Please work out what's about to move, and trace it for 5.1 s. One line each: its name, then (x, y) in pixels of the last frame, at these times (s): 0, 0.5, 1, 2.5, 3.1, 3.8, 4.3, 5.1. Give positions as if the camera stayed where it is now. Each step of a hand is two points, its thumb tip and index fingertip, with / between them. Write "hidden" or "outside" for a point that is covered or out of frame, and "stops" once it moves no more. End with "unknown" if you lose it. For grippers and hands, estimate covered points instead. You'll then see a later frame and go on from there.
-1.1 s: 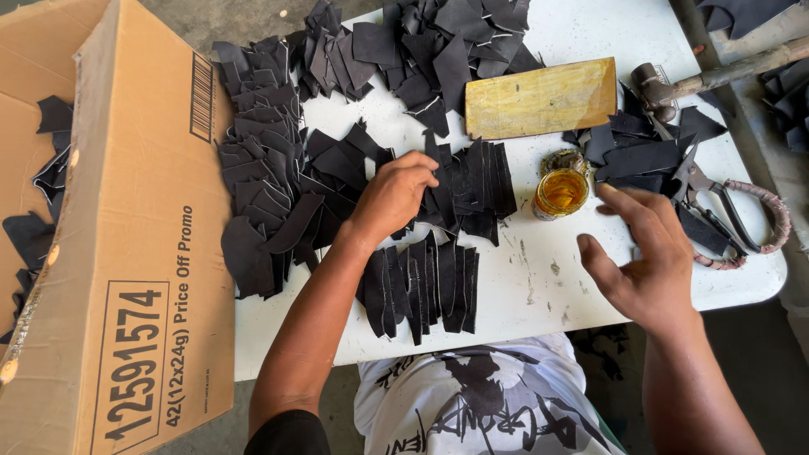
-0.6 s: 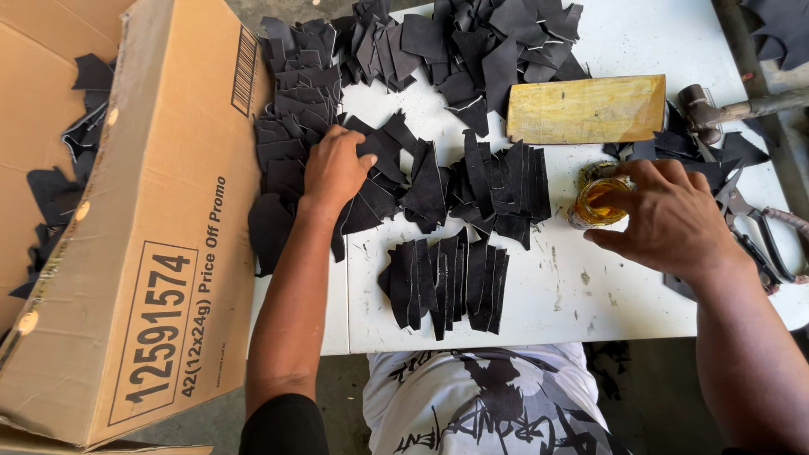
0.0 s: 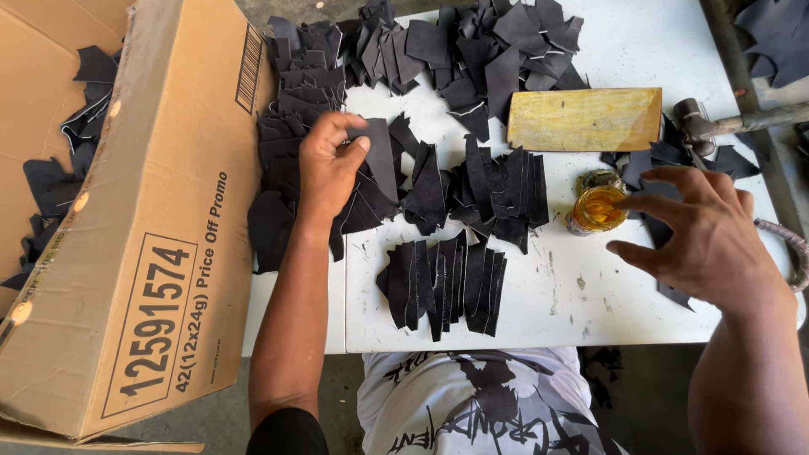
black leather piece: (377, 154) (479, 250) (492, 269) (484, 285) (423, 182) (433, 186) stops
black leather piece: hidden hidden hidden hidden hidden (379, 145) (389, 118) (431, 174)
left hand: (369, 141)/(366, 124) (471, 258)/(482, 205) (484, 273)/(501, 219) (470, 315)/(500, 239) (400, 204)/(411, 197) (388, 158)/(365, 136) (388, 129)/(358, 97) (421, 190)/(400, 131)
right hand: (615, 253)/(620, 212) (601, 324)/(569, 239) (542, 321)/(522, 251) (519, 312)/(509, 269) (616, 266)/(653, 210) (584, 248)/(594, 216) (583, 249)/(589, 215) (623, 279)/(649, 217)

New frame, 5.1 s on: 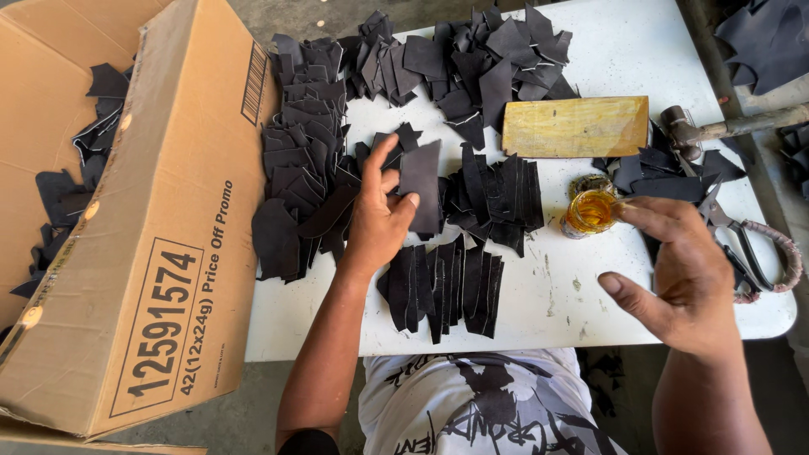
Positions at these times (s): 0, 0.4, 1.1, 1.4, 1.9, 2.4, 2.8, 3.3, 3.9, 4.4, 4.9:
black leather piece: (421, 185) (452, 249) (469, 263) (469, 254) (467, 240) (469, 245) (392, 230) (412, 190) (414, 195) (414, 195) hidden
black leather piece: hidden (382, 157) (382, 157) (382, 157) (382, 157) (382, 157) (382, 157) (382, 157) (382, 149) (347, 138) (398, 191)
left hand: (412, 200)/(390, 144) (448, 263)/(450, 224) (460, 272)/(472, 227) (460, 265)/(467, 224) (459, 273)/(469, 209) (460, 278)/(470, 216) (392, 236)/(366, 199) (388, 199)/(398, 197) (389, 156)/(369, 147) (349, 154)/(322, 116) (395, 216)/(401, 175)
right hand: (605, 280)/(626, 219) (540, 307)/(517, 246) (513, 301)/(499, 250) (497, 326)/(480, 277) (487, 331)/(469, 296) (485, 358)/(469, 314) (572, 274)/(591, 221) (591, 247)/(608, 210) (593, 237)/(597, 213) (602, 235)/(613, 208) (595, 268)/(611, 213)

